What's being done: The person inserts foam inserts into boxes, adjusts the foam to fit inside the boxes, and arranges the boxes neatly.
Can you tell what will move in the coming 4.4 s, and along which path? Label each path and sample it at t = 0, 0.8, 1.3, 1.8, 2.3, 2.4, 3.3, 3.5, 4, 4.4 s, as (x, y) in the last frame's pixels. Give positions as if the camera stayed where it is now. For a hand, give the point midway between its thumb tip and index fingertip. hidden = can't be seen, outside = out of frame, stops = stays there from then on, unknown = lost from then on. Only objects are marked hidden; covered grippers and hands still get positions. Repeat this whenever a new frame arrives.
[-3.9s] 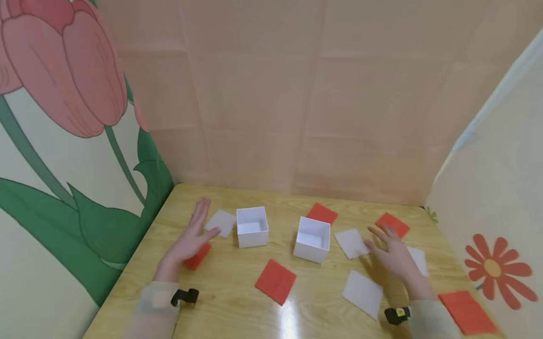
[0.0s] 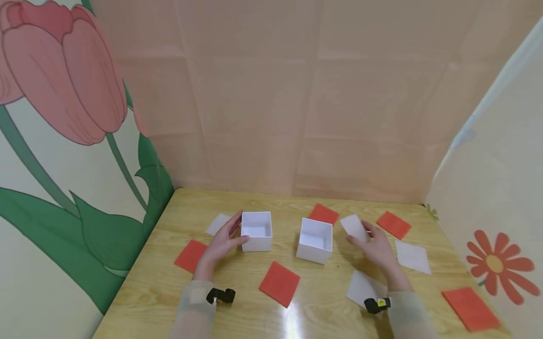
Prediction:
white foam square: (353, 227) (342, 236) (341, 234) (343, 233) (349, 218) (346, 212) (256, 222) stops
right hand: (365, 229) (357, 232) (352, 240) (356, 238) (361, 221) (358, 215) (269, 223) (266, 226) stops

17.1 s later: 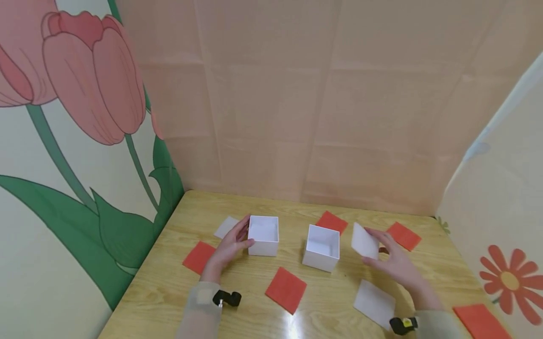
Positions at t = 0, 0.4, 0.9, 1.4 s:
white foam square: (365, 242) (346, 237) (314, 234) (287, 231)
right hand: (373, 243) (354, 239) (324, 237) (295, 233)

